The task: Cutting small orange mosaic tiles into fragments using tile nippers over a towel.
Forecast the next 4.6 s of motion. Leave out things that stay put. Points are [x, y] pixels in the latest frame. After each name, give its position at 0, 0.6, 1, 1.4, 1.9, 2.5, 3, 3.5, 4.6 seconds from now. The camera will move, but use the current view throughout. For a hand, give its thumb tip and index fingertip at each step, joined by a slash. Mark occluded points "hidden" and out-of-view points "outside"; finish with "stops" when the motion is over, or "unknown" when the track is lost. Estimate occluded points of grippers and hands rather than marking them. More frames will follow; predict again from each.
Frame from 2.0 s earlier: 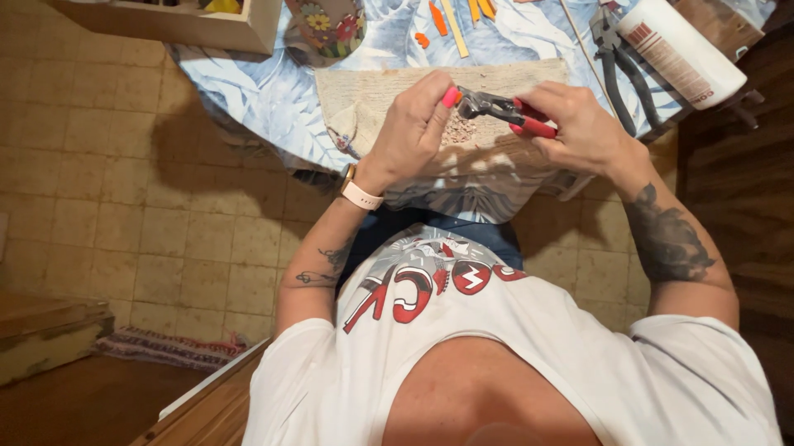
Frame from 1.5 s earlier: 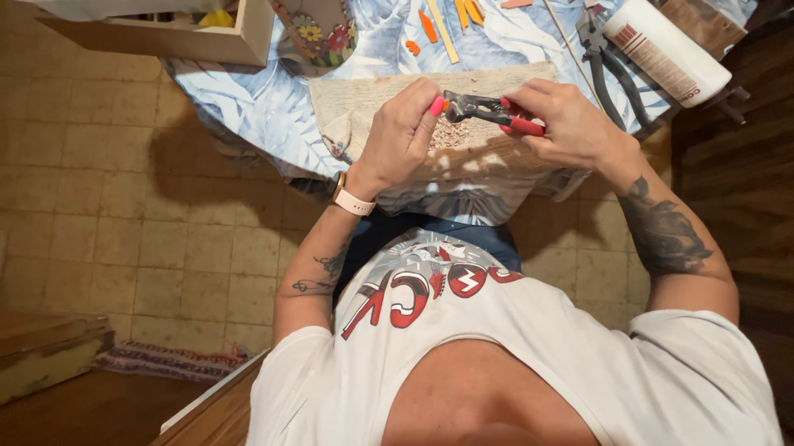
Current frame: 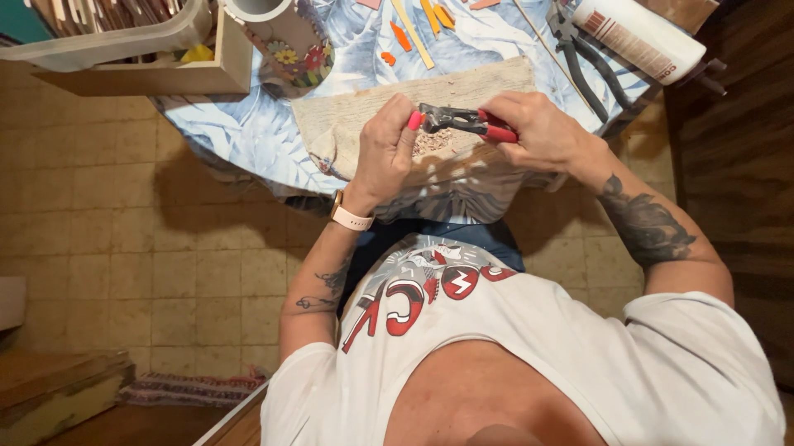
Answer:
red-handled tile nippers: [465, 121] [475, 92] [457, 94] [452, 95] [453, 104] [461, 101] [459, 95] [519, 89] [518, 86]
small orange tile fragment: [421, 118] [416, 118] [408, 123] [404, 125] [409, 132] [412, 132] [367, 121] [317, 109] [280, 107]
left hand: [417, 116]/[418, 129] [407, 119]/[412, 136] [402, 124]/[410, 139] [399, 126]/[406, 142] [400, 129]/[412, 147] [411, 140]/[412, 126] [422, 161]/[419, 158] [325, 111]/[311, 106] [291, 107]/[279, 110]
right hand: [496, 143]/[489, 123] [455, 132]/[455, 112] [409, 132]/[420, 111] [402, 131]/[404, 106] [408, 139]/[419, 117] [412, 131]/[425, 111] [423, 153]/[425, 130] [485, 124]/[487, 106] [484, 125]/[497, 102]

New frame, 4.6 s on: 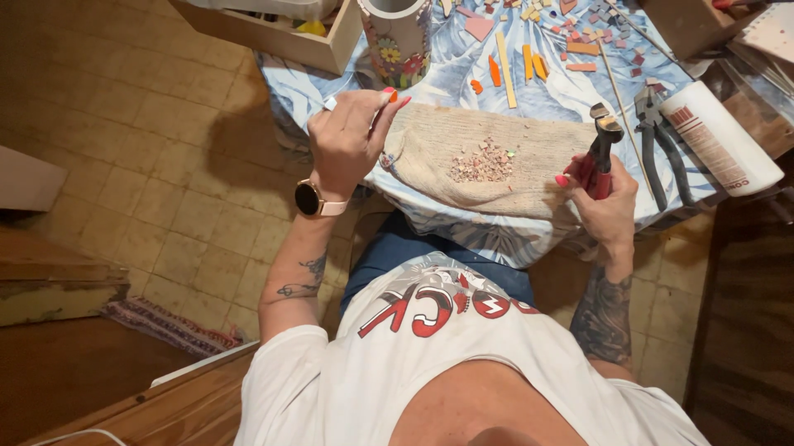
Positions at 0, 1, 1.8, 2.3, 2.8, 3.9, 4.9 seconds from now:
red-handled tile nippers: [599, 151] [612, 148] [630, 140] [629, 140] [628, 140] [628, 141] [637, 142]
small orange tile fragment: [393, 97] hidden hidden hidden hidden [478, 72] [478, 72]
left hand: [403, 99]/[393, 98] [460, 93]/[446, 91] [462, 75]/[456, 73] [463, 76]/[466, 75] [466, 58]/[465, 58] [423, 129]/[423, 113] [518, 210]/[519, 189]
right hand: [555, 176]/[574, 159] [569, 169]/[583, 156] [582, 158]/[590, 149] [579, 160]/[590, 148] [578, 159]/[590, 147] [580, 161]/[586, 154] [579, 166]/[589, 155]

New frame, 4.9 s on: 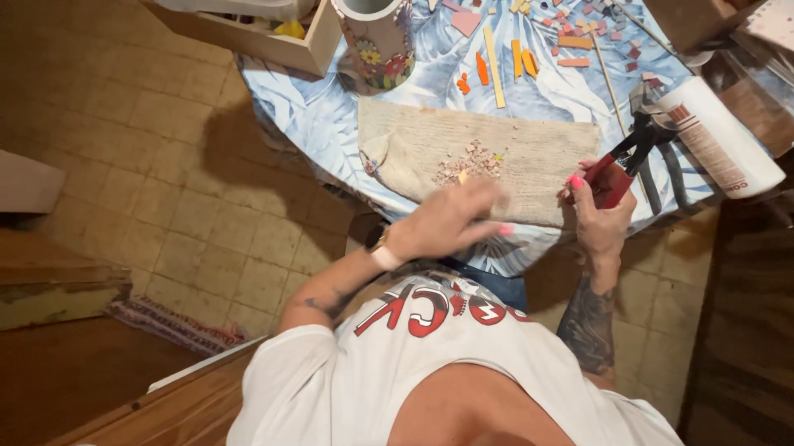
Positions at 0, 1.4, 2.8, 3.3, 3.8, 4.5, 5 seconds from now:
red-handled tile nippers: [630, 152] [643, 152] [513, 141] [510, 151] [516, 157] [522, 166] [516, 157]
pointed orange tile strip: [481, 69] [482, 68] [424, 130] [444, 140] [453, 148] [461, 156] [454, 151]
left hand: [504, 228]/[506, 205] [479, 75]/[474, 50] [428, 131]/[433, 118] [448, 140]/[452, 131] [459, 148]/[461, 141] [463, 154]/[469, 150] [459, 149]/[455, 147]
right hand: [571, 177]/[581, 165] [583, 169]/[587, 163] [538, 160]/[539, 146] [539, 175]/[534, 151] [546, 177]/[549, 169] [541, 182]/[555, 177] [543, 180]/[540, 160]

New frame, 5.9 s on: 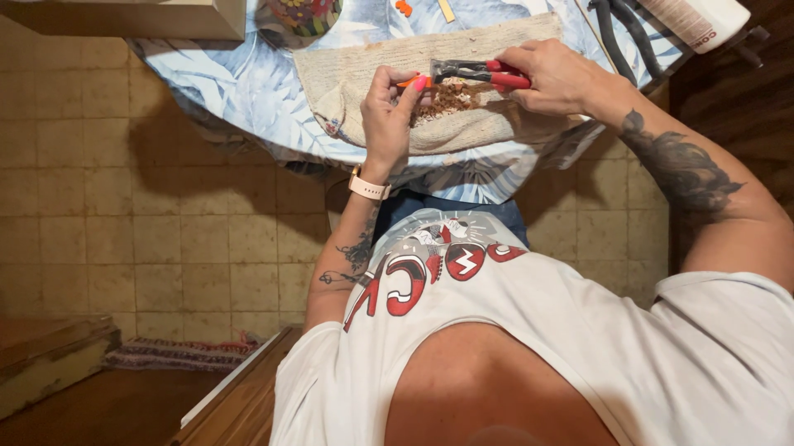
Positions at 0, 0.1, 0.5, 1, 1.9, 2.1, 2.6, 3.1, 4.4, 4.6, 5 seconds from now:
red-handled tile nippers: [479, 72] [478, 72] [478, 73] [471, 69] [455, 50] [485, 35] [504, 30] [516, 49] [501, 85] stops
pointed orange tile strip: [413, 83] [412, 83] [414, 82] [412, 75] [408, 86] [393, 82] [363, 72] stops
left hand: [418, 80]/[414, 81] [420, 79]/[415, 81] [421, 80]/[416, 78] [394, 67]/[410, 50] [389, 70]/[404, 70] [379, 62]/[371, 55] [442, 87]/[445, 84] [428, 71]/[403, 94] [457, 69]/[446, 89] [454, 66]/[448, 86] [451, 65]/[447, 87]
right hand: [516, 91]/[501, 67] [518, 90]/[501, 68] [508, 91]/[514, 80] [508, 91]/[507, 78] [424, 92]/[441, 75] [435, 88]/[457, 70] [443, 83]/[470, 64] [524, 75]/[519, 83] [533, 111]/[538, 95] [537, 112]/[529, 84] [535, 105]/[537, 92]

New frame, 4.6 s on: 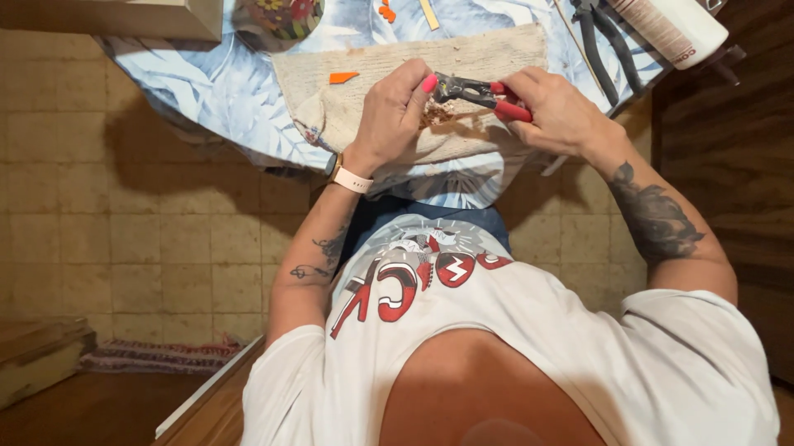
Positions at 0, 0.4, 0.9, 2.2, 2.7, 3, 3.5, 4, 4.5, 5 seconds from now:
left hand: [430, 79]/[426, 98] [428, 77]/[425, 98] [425, 75]/[421, 96] [428, 80]/[425, 103] [438, 83]/[428, 101] [438, 81]/[431, 103] [446, 89]/[428, 99] [434, 90]/[429, 109] stops
right hand: [516, 125]/[509, 96] [514, 117]/[517, 104] [516, 120]/[508, 95] [506, 118]/[514, 112] [518, 126]/[509, 106] [517, 119]/[522, 116] [516, 128]/[507, 100] [516, 132]/[509, 117] [503, 130]/[507, 116] [495, 134]/[508, 119]

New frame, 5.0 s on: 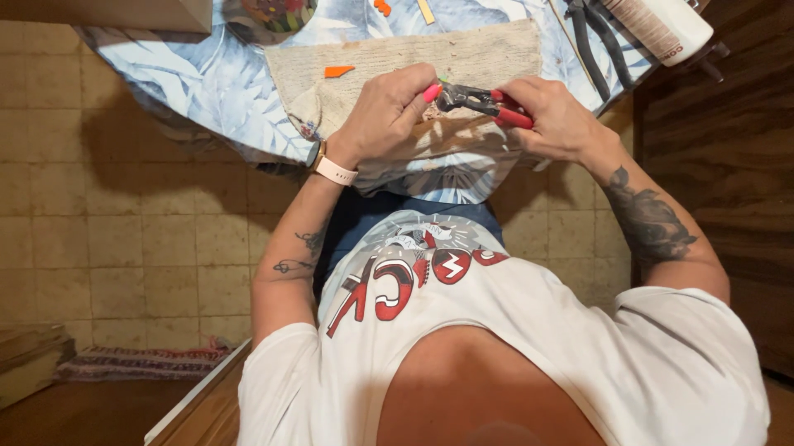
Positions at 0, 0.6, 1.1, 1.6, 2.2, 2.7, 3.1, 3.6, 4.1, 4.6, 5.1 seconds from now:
left hand: [435, 87]/[419, 104] [437, 89]/[419, 104] [435, 100]/[411, 104] [437, 93]/[414, 101] [443, 84]/[434, 105] [443, 87]/[432, 106] [439, 95]/[447, 93] [442, 94]/[416, 98] stops
right hand: [497, 128]/[507, 113] [496, 127]/[506, 110] [512, 134]/[494, 98] [497, 129]/[503, 110] [510, 121]/[511, 112] [515, 121]/[511, 113] [518, 130]/[500, 101] [514, 123]/[498, 100] [514, 123]/[495, 95] stops

